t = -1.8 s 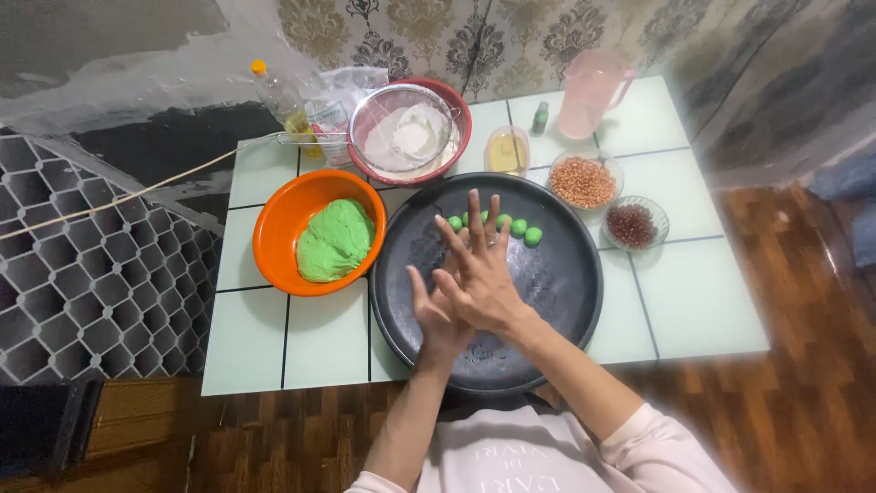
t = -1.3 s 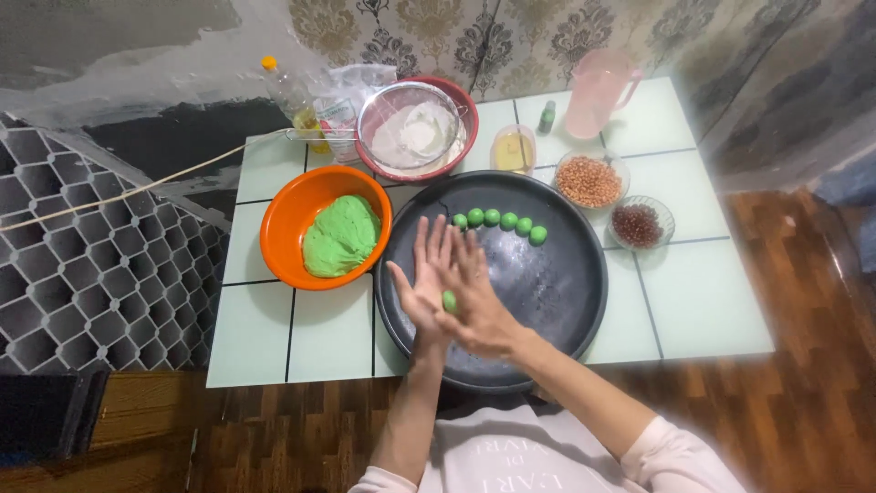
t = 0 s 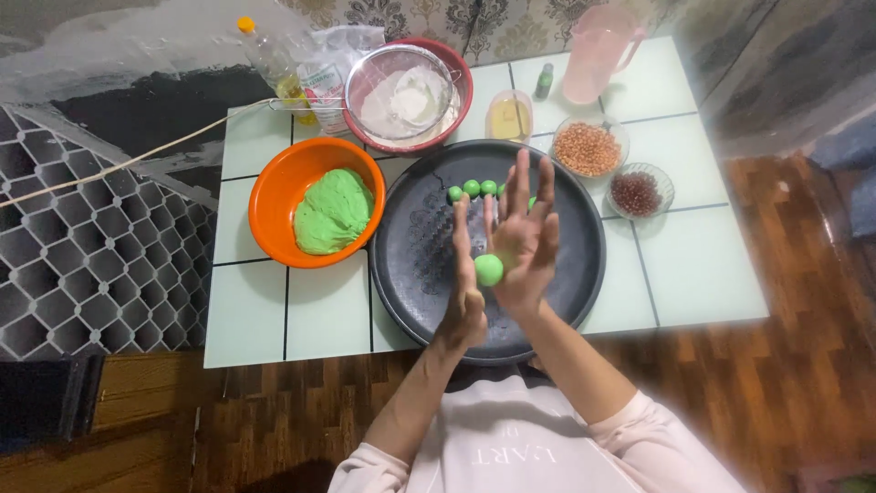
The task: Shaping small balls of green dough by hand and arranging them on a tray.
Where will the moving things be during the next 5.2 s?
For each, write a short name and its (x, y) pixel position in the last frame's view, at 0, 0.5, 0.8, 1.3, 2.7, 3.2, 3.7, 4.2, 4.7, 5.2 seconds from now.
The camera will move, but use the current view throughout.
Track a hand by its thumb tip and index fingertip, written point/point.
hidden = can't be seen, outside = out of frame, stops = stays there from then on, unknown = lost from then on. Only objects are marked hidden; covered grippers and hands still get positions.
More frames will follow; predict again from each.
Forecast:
green dough ball: (487, 270) (477, 267) (484, 255) (461, 270) hidden hidden (450, 252) hidden hidden hidden
left hand: (459, 296)/(453, 197) (421, 299)/(425, 189) (415, 258)/(456, 179) (367, 238)/(433, 169) (400, 232)/(461, 184) (401, 224)/(471, 183) (354, 223)/(412, 161) (361, 212)/(411, 155) (369, 228)/(426, 172) (381, 243)/(436, 194)
right hand: (553, 224)/(538, 163) (519, 226)/(508, 172) (517, 233)/(516, 157) (432, 286)/(435, 217) (410, 285)/(404, 221) (428, 243)/(436, 184) (417, 263)/(419, 204) (401, 306)/(380, 246) (400, 295)/(386, 231) (398, 290)/(389, 228)

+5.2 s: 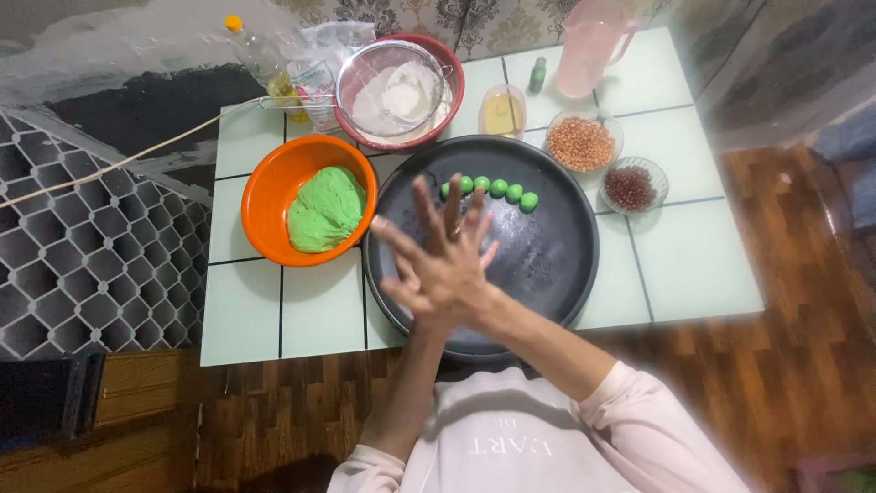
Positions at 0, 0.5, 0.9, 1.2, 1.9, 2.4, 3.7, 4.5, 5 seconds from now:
green dough ball: hidden hidden hidden (441, 224) (462, 261) hidden (464, 250) (450, 273) (433, 281)
left hand: (367, 243)/(423, 193) (378, 244)/(433, 197) (393, 241)/(430, 191) (359, 216)/(406, 177) (416, 248)/(443, 172) (531, 304)/(523, 193) (378, 245)/(438, 191) (374, 235)/(439, 186) (361, 240)/(411, 187)
right hand: (383, 290)/(372, 229) (405, 267)/(404, 206) (392, 271)/(375, 222) (431, 270)/(427, 209) (502, 207)/(472, 181) (518, 214)/(473, 194) (426, 257)/(439, 189) (412, 280)/(403, 225) (399, 313)/(386, 261)

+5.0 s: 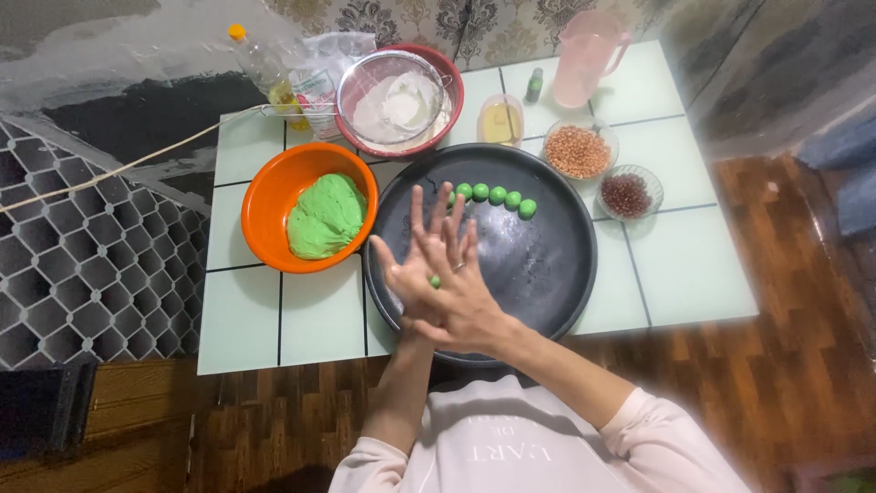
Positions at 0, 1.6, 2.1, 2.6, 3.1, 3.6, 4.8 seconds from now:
green dough ball: (435, 281) (447, 259) (436, 275) (436, 274) (435, 273) (435, 272) (440, 266)
left hand: (363, 240)/(413, 188) (373, 232)/(432, 189) (364, 230)/(417, 180) (393, 249)/(435, 205) (382, 245)/(433, 201) (362, 240)/(412, 193) (382, 231)/(425, 195)
right hand: (402, 313)/(389, 261) (413, 263)/(404, 219) (394, 312)/(385, 254) (387, 300)/(379, 246) (402, 254)/(409, 196) (403, 279)/(407, 221) (449, 292)/(451, 249)

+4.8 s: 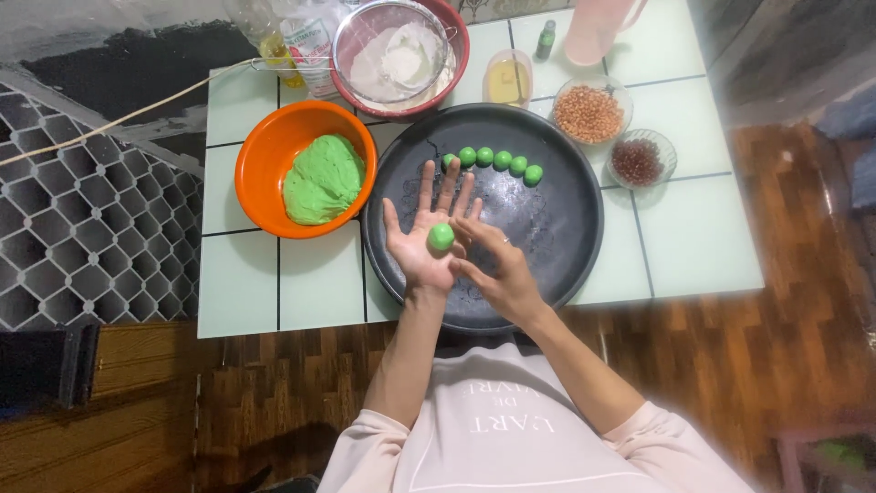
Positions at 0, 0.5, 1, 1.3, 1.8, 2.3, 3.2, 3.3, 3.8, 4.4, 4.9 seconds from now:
green dough ball: (441, 237) (453, 237) (473, 222) (464, 222) (454, 227) (443, 219) (431, 174) stops
left hand: (381, 200)/(427, 162) (410, 198)/(433, 170) (485, 228)/(458, 189) (484, 233)/(461, 197) (472, 237)/(453, 205) (457, 229)/(447, 199) (439, 181)/(430, 155) (441, 179)/(432, 153) (449, 182)/(433, 159) (445, 180)/(430, 163) (437, 214)/(436, 214)
right hand: (450, 265)/(453, 219) (452, 255)/(459, 218) (495, 219)/(476, 203) (497, 217)/(472, 207) (483, 219)/(467, 210) (473, 217)/(458, 210) (469, 229)/(466, 224) (476, 236)/(473, 231) (478, 241)/(474, 236) (476, 253)/(472, 247) (449, 261)/(451, 257)

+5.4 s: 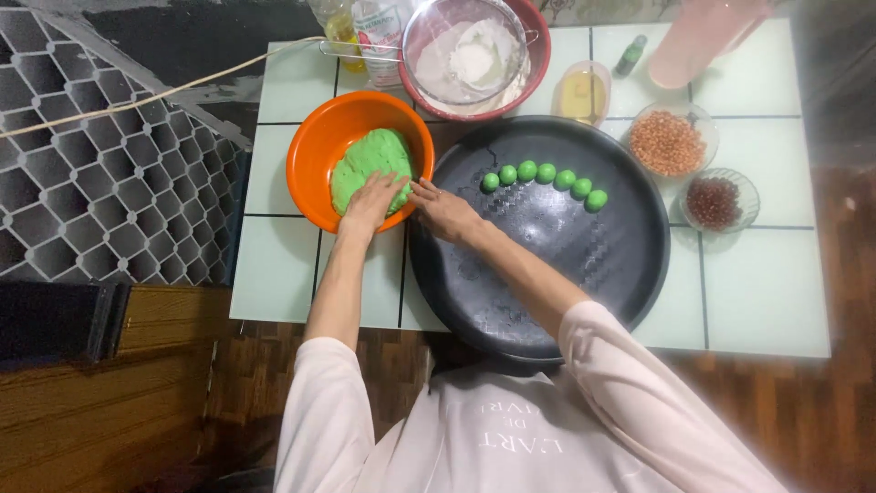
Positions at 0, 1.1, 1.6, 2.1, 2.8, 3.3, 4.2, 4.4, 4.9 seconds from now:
piece of green dough: hidden hidden hidden (368, 176) (380, 190) (381, 188) (360, 183) (292, 154) (357, 190)
left hand: (373, 212)/(405, 179) (391, 190)/(390, 181) (383, 186)/(388, 173) (371, 190)/(372, 160) (393, 192)/(374, 193) (378, 182)/(378, 179) (360, 176)/(363, 170) (284, 142)/(296, 141) (326, 183)/(405, 166)
right hand: (422, 218)/(407, 195) (407, 209)/(404, 195) (391, 208)/(386, 171) (380, 192)/(378, 182) (388, 196)/(380, 188) (379, 193)/(380, 184) (385, 190)/(381, 175) (387, 191)/(384, 163) (411, 202)/(406, 155)

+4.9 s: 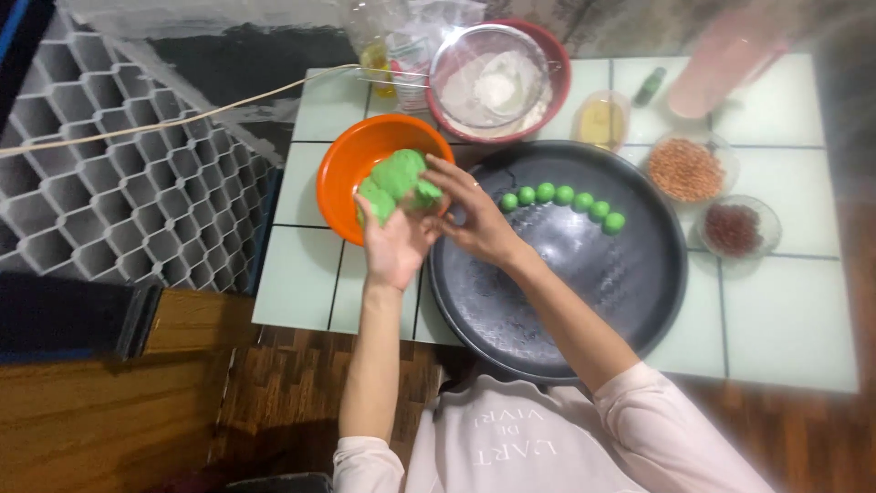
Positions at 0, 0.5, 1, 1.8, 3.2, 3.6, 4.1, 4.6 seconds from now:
piece of green dough: (378, 203) (576, 196) (590, 234) (586, 251) (570, 291) (566, 292) (544, 296) (547, 279)
large lump of green dough: (400, 181) (400, 181) (400, 181) (400, 181) (401, 186) (404, 187) (409, 191) (415, 191)
small bit of green dough: hidden hidden hidden hidden hidden hidden (388, 166) (407, 108)
left hand: (349, 195)/(423, 182) (467, 203)/(510, 181) (512, 213)/(552, 198) (573, 253)/(599, 237) (420, 217)/(411, 210) (415, 197)/(413, 201) (386, 168)/(391, 173) (412, 121)/(411, 108)
right hand: (426, 215)/(424, 172) (562, 197)/(593, 150) (566, 241)/(583, 196) (576, 259)/(609, 198) (583, 287)/(586, 273) (577, 289)/(579, 275) (554, 291)/(554, 276) (559, 278)/(563, 260)

